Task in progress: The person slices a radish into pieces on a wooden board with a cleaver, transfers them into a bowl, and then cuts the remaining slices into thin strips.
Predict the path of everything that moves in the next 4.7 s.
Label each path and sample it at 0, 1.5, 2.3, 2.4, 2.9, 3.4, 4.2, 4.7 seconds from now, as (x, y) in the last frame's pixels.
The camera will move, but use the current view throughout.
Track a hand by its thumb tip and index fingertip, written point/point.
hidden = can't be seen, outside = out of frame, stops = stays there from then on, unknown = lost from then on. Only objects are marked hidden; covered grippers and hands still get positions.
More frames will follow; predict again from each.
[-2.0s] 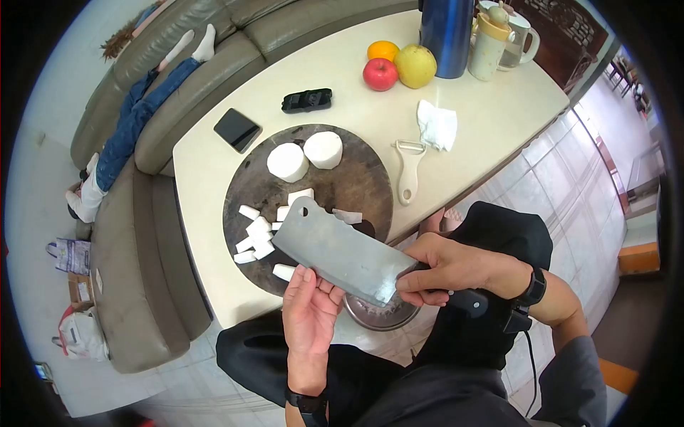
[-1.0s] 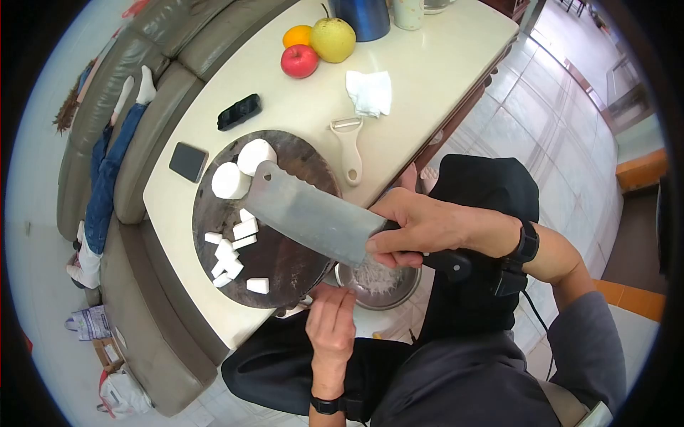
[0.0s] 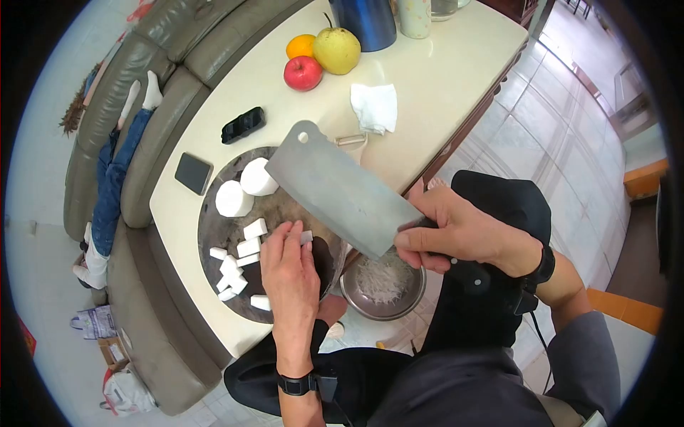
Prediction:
steel cleaver with black handle: (353, 197) (336, 247) (312, 272) (313, 270) (324, 276) (319, 279) (321, 283) (316, 272)
thin translucent radish slice: (306, 237) (301, 259) hidden hidden hidden hidden hidden (298, 272)
left hand: (303, 247)/(298, 226) (305, 283)/(303, 267) stops
right hand: (401, 242)/(419, 260) (396, 284)/(389, 268) (380, 307)/(369, 291) (383, 304)/(375, 289) (403, 315)/(395, 298) (396, 314)/(388, 298) (398, 319)/(391, 303) (388, 304)/(382, 291)

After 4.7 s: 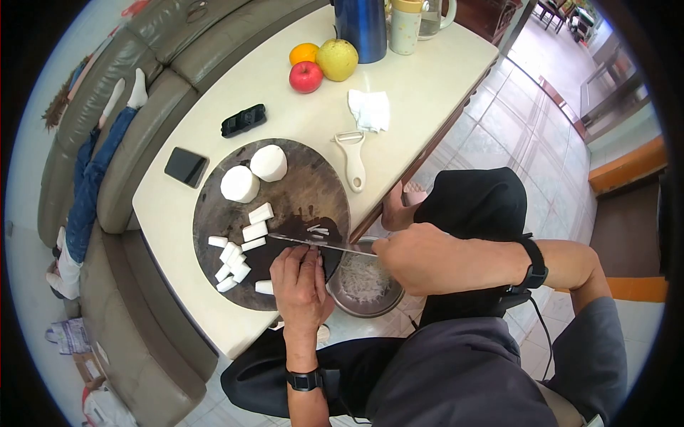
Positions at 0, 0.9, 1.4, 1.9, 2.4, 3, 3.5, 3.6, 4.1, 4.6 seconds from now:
steel cleaver with black handle: (331, 246) (335, 246) (332, 261) (330, 264) (312, 259) (310, 260) (317, 268) (307, 267) (325, 267) (321, 265)
left hand: (316, 261)/(313, 249) (317, 264)/(314, 258) (315, 270)/(312, 261) (314, 274)/(313, 263) (314, 273)/(314, 265) (315, 273)/(312, 265) (317, 275)/(313, 268) (317, 275)/(313, 268) (318, 277)/(314, 271) (317, 275)/(310, 267)
right hand: (400, 269)/(394, 257) (404, 263)/(399, 254) (404, 282)/(394, 270) (402, 286)/(394, 273) (378, 282)/(373, 271) (376, 283)/(372, 271) (386, 290)/(376, 277) (377, 286)/(369, 273) (396, 287)/(387, 274) (392, 282)/(387, 273)

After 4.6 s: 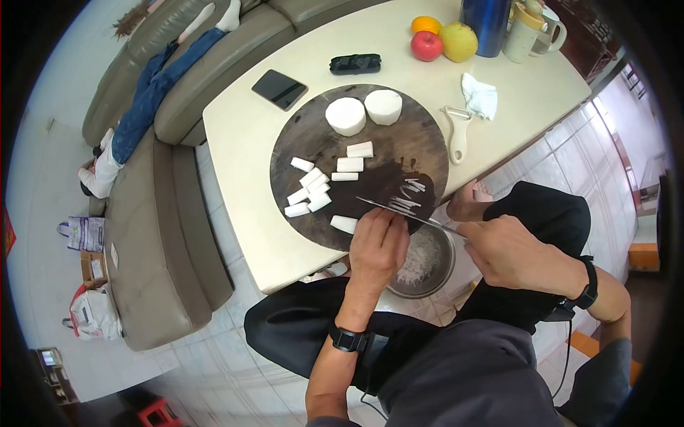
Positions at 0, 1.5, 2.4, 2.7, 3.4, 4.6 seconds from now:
steel cleaver with black handle: (415, 217) (407, 214) (441, 176) (465, 173) (444, 224) (456, 206)
small bunch of thin radish strips: (408, 196) (408, 196) (408, 196) (408, 196) (387, 246) hidden
left hand: (401, 227)/(400, 216) (305, 250)/(295, 229) (366, 249)/(371, 239) (382, 247)/(381, 232) (369, 268)/(374, 257) (410, 268)/(409, 259)
right hand: (476, 255)/(475, 244) (461, 246)/(462, 238) (477, 219)/(483, 231) (494, 210)/(502, 224) (490, 233)/(504, 236) (509, 234)/(499, 232)

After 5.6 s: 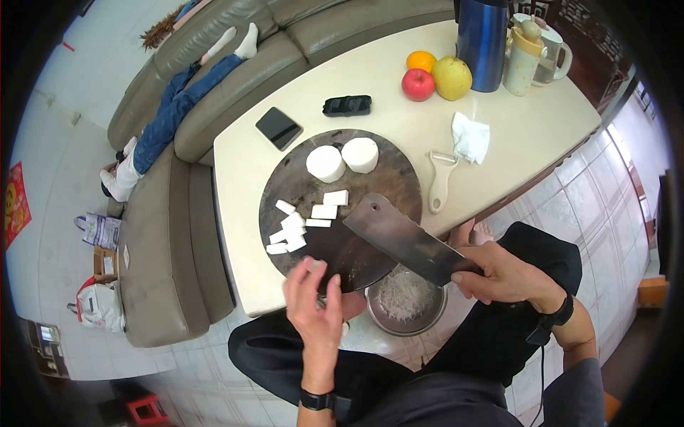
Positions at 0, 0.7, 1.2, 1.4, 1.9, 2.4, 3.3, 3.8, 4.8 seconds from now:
steel cleaver with black handle: (408, 243) (369, 257) (372, 275) (372, 274) (359, 263) (375, 278) (371, 256) (372, 277) (372, 281)
white radish block: (316, 266) (356, 278) (355, 279) stops
left hand: (330, 278)/(321, 265) (371, 282)/(361, 273) (368, 294)/(358, 281) (370, 297)/(357, 285) (361, 292)/(357, 281) (369, 300)/(358, 290) (364, 287)/(359, 280) (367, 300)/(355, 289) (365, 299)/(355, 288)
right hand: (457, 283)/(458, 283) (438, 290)/(429, 269) (436, 298)/(437, 282) (438, 297)/(438, 281) (413, 293)/(416, 277) (440, 300)/(446, 286) (438, 290)/(444, 277) (434, 303)/(436, 287) (437, 305)/(442, 293)

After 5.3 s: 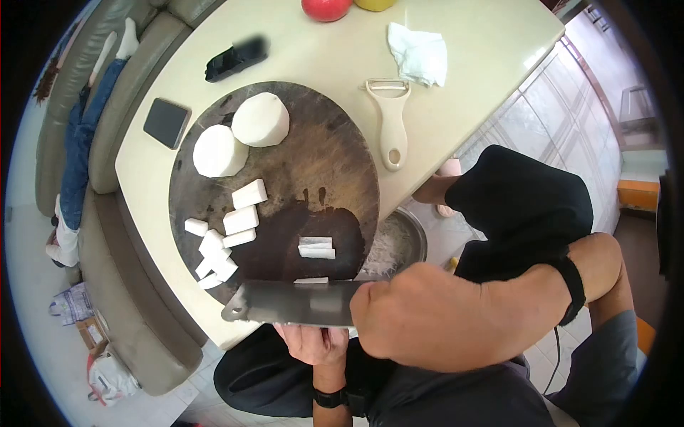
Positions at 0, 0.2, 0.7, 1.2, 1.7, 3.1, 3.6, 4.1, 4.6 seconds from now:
steel cleaver with black handle: (305, 302) (309, 281) (322, 310) (304, 290) (328, 312) (323, 291) (331, 311) (329, 307) (317, 295)
left hand: (328, 303)/(316, 294) (329, 298)/(318, 292) (333, 307)/(317, 300) (324, 299)/(319, 294) (334, 310)/(316, 300) (325, 303)/(320, 301) (334, 309)/(320, 299) (348, 313)/(323, 302) (334, 310)/(324, 301)
right hand: (392, 333)/(392, 314) (408, 314)/(407, 295) (418, 329)/(418, 312) (399, 318)/(395, 300) (427, 329)/(431, 314) (422, 314)/(414, 297) (430, 320)/(431, 302) (424, 313)/(421, 295) (423, 310)/(428, 293)

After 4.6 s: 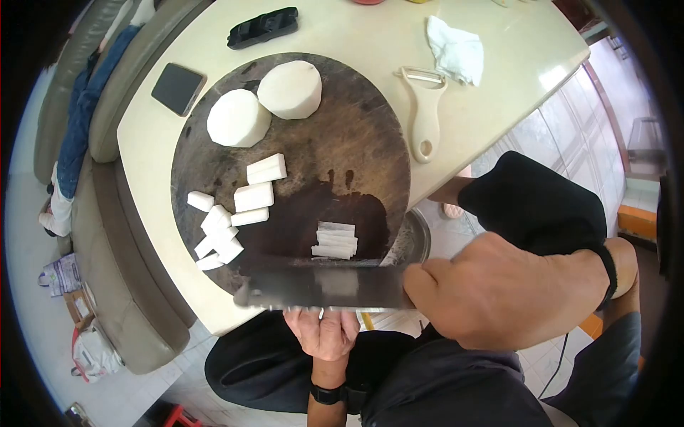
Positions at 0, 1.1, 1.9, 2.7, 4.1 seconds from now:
steel cleaver with black handle: (337, 287) (347, 305) (342, 308) (338, 307) (339, 294)
right hand: (450, 311)/(456, 294) (455, 318)/(455, 296) (450, 322)/(451, 300) (448, 325)/(457, 307) (445, 313)/(446, 292)

